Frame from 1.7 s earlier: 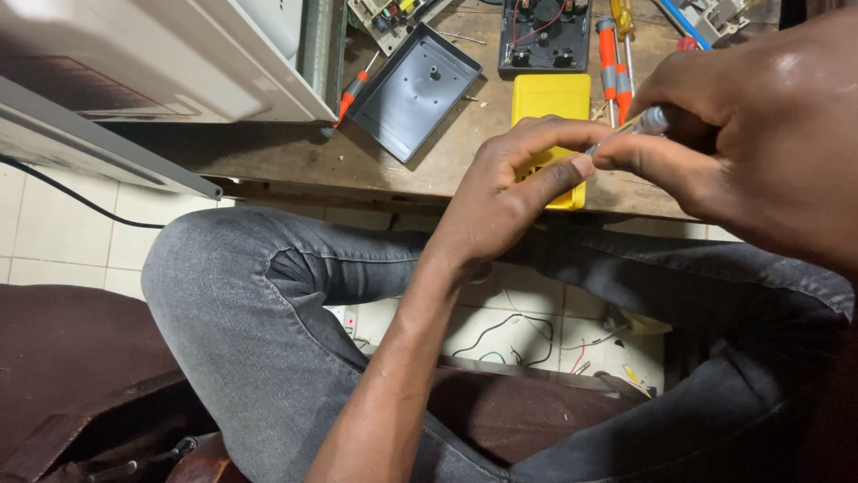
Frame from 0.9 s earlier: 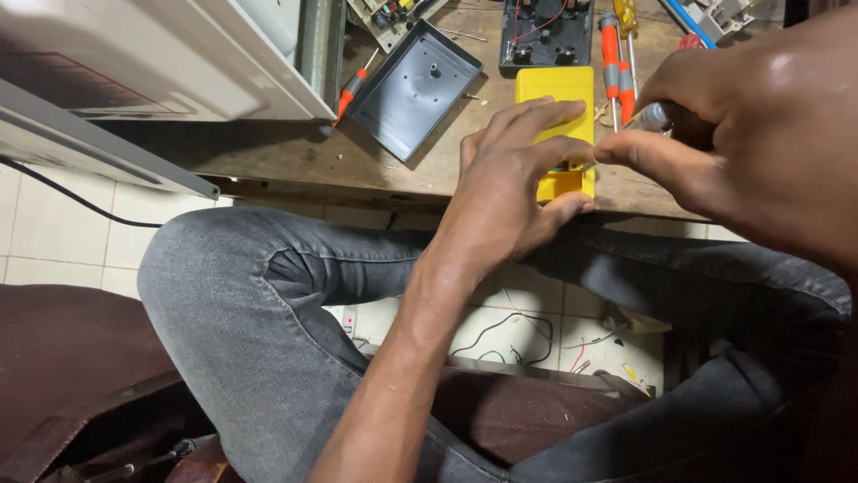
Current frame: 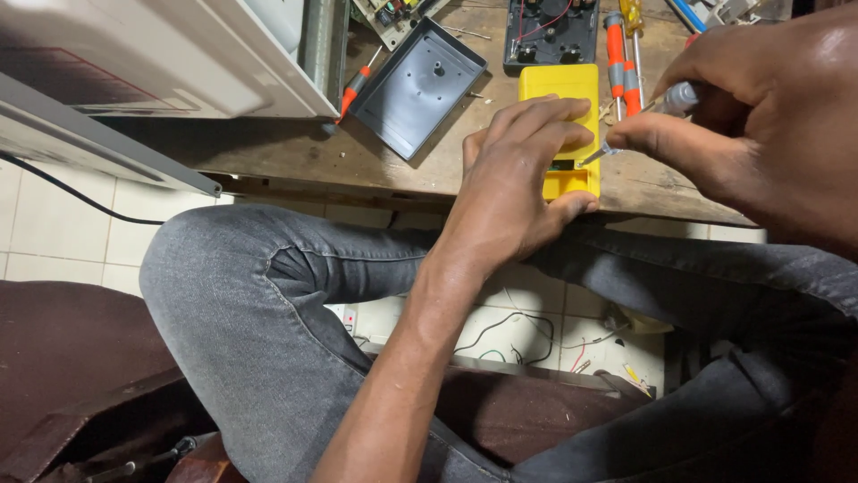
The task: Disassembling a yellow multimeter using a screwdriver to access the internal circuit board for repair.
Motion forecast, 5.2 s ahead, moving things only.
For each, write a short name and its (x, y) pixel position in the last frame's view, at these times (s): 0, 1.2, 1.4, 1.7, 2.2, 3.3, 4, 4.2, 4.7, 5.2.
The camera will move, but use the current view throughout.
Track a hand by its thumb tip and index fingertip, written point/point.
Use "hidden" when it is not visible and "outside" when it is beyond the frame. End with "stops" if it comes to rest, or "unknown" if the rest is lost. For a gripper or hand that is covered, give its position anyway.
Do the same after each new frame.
clear-handled tester screwdriver: (643, 121) (644, 116) (644, 116) (645, 116) (644, 116) (641, 130) (634, 113) (636, 113) (643, 127) (608, 142)
left hand: (593, 211)/(590, 142) (592, 210)/(589, 142) (592, 211)/(589, 144) (593, 212)/(590, 155) (592, 209)/(586, 160) (594, 210)/(582, 164) (594, 209)/(584, 161) (593, 209)/(582, 160) (596, 205)/(588, 156) (593, 182)/(602, 135)
right hand: (603, 126)/(669, 120) (600, 119)/(676, 125) (601, 118)/(673, 122) (603, 121)/(680, 125) (601, 121)/(670, 123) (608, 146)/(626, 113) (584, 105)/(681, 138) (584, 118)/(642, 122) (623, 143)/(631, 114) (599, 101)/(665, 91)

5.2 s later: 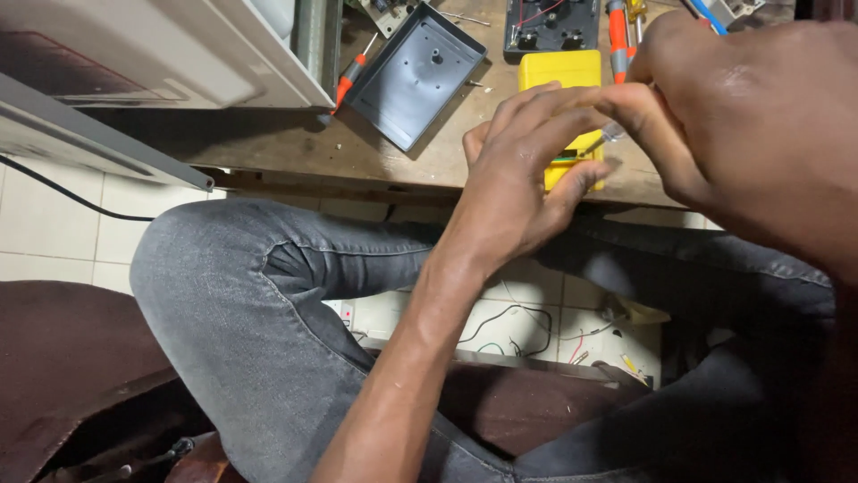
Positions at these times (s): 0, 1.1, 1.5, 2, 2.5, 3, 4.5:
clear-handled tester screwdriver: (617, 130) (631, 116) (637, 82) (640, 105) (634, 99) (523, 41) (582, 60)
left hand: (601, 172)/(611, 123) (633, 151)/(636, 93) (627, 141)/(627, 114) (629, 141)/(631, 121) (616, 134)/(633, 104) (537, 77)/(525, 38) (583, 108)/(582, 86)
right hand: (608, 87)/(676, 77) (610, 112)/(608, 97) (596, 89)/(624, 67) (620, 106)/(616, 78) (650, 93)/(606, 79) (600, 154)/(644, 156) (567, 96)/(608, 77)

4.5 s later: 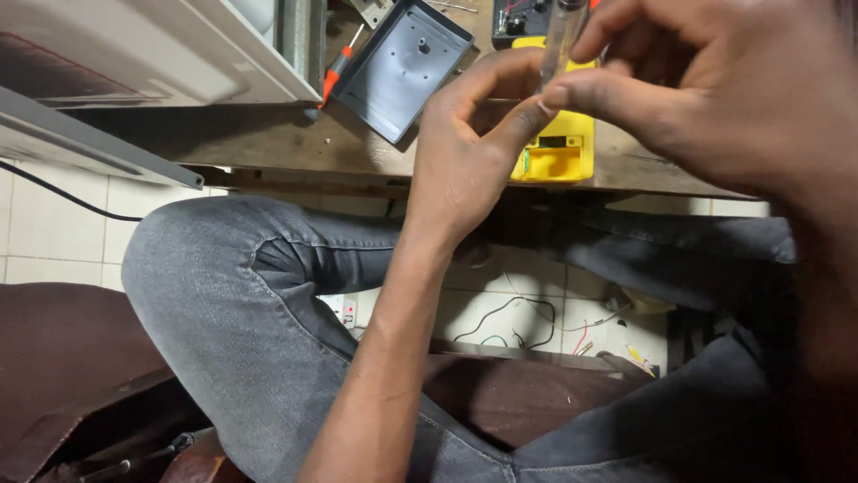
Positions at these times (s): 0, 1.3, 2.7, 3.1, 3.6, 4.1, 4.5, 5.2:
clear-handled tester screwdriver: (559, 47) (585, 92) (574, 113) (576, 91) (574, 105) (572, 118) stops
left hand: (561, 97)/(561, 75) (541, 184)/(530, 89) (545, 181)/(532, 84) (543, 178)/(532, 78) (545, 179)/(531, 81) (544, 178)/(531, 82) (543, 178)/(538, 80) (547, 181)/(530, 80)
right hand: (546, 85)/(587, 64) (552, 99)/(592, 66) (562, 130)/(564, 97) (501, 98)/(625, 86) (548, 118)/(601, 93) (552, 96)/(628, 102) (591, 98)/(595, 91) (550, 133)/(588, 89)

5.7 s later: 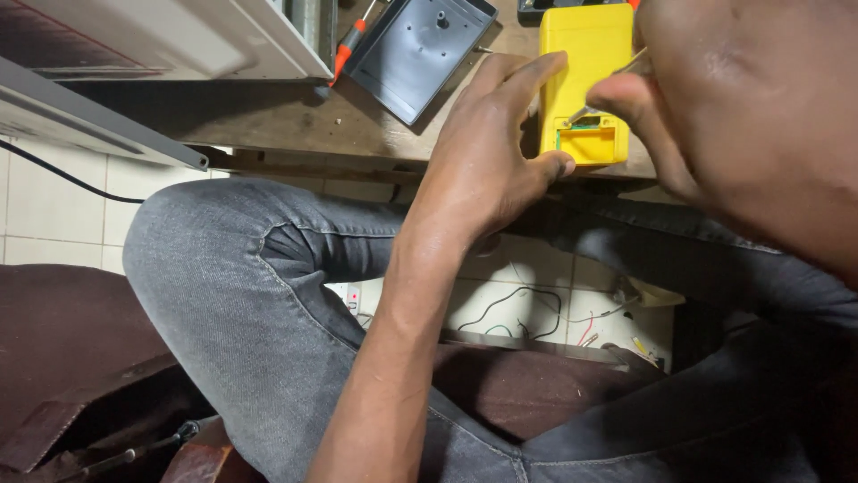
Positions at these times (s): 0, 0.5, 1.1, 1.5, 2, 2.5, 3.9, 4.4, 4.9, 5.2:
clear-handled tester screwdriver: (621, 78) (626, 82) (639, 74) (642, 61) (641, 61) (649, 60) (637, 70) (637, 77) (654, 76) (638, 79)
right hand: (593, 83)/(679, 43) (591, 65)/(707, 86) (604, 87)/(631, 60) (589, 46)/(727, 121) (592, 33)/(677, 113) (597, 35)/(675, 104) (645, 63)/(658, 54) (622, 14)/(716, 107) (616, 40)/(725, 86) (606, 100)/(636, 74)

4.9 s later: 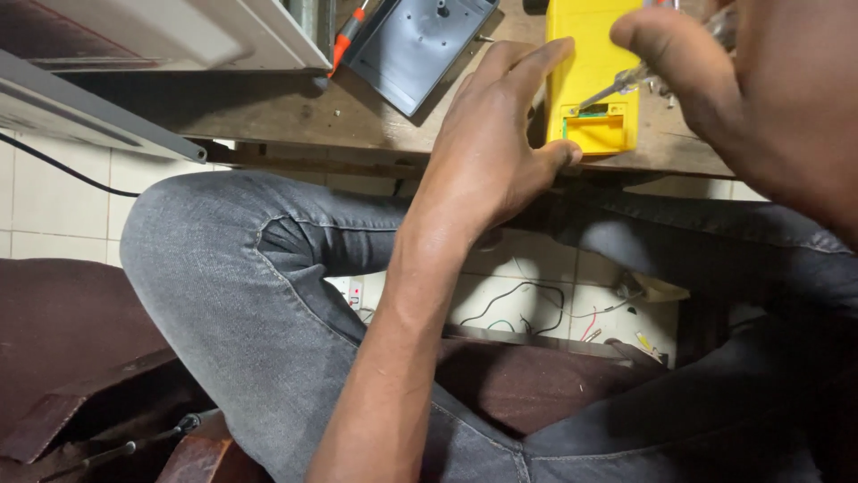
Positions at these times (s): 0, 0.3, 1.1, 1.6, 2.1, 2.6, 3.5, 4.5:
yellow multimeter: (593, 74) (594, 74) (592, 75) (591, 74) (593, 73) (594, 71) (586, 58) (588, 47)
clear-handled tester screwdriver: (657, 63) (640, 66) (642, 59) (643, 56) (645, 68) (656, 64) hidden (713, 36)
left hand: (572, 156)/(561, 43) (575, 154)/(562, 41) (572, 156)/(569, 45) (575, 155)/(563, 42) (573, 153)/(563, 41) (576, 155)/(563, 43) (558, 147)/(566, 40) (617, 93)/(557, 39)
right hand: (619, 26)/(730, 72) (607, 88)/(638, 61) (560, 39)/(676, 78) (588, 62)/(638, 35) (585, 67)/(638, 52) (610, 65)/(630, 16) (589, 110)/(612, 102) (641, 58)/(674, 76)

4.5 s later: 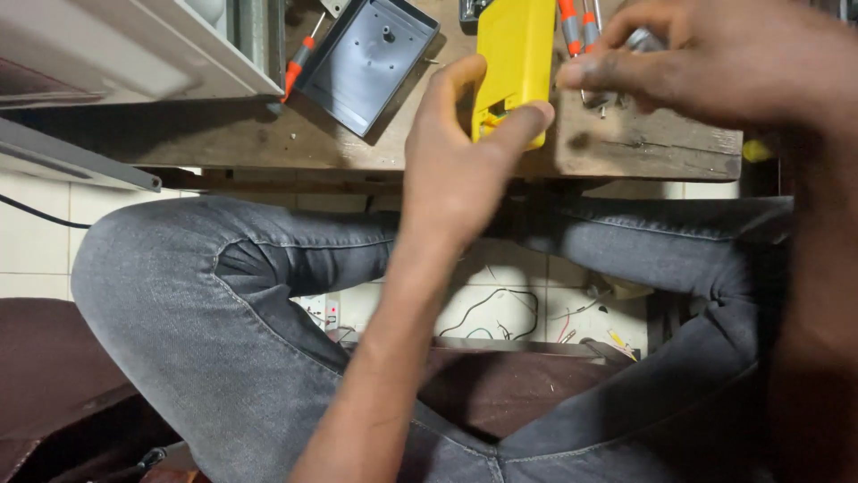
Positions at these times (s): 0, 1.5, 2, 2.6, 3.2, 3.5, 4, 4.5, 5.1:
yellow multimeter: (515, 70) (520, 105) (510, 108) (476, 108) (464, 99) (443, 86) (400, 79) (407, 78) (422, 76)
clear-handled tester screwdriver: (626, 56) (595, 98) (589, 91) (595, 73) (575, 61) (589, 53) (564, 28) (562, 30) (570, 23)
left hand: (541, 111)/(490, 63) (533, 140)/(496, 17) (523, 141)/(483, 24) (472, 79)/(472, 55) (460, 72)/(449, 49) (463, 70)/(410, 39) (415, 55)/(360, 49) (426, 60)/(362, 53) (437, 56)/(385, 51)
right hand: (566, 77)/(599, 92) (544, 193)/(521, 109) (540, 186)/(501, 112) outside outside/(561, 17) outside/(539, 28) outside/(521, 21) outside outside/(566, 3)

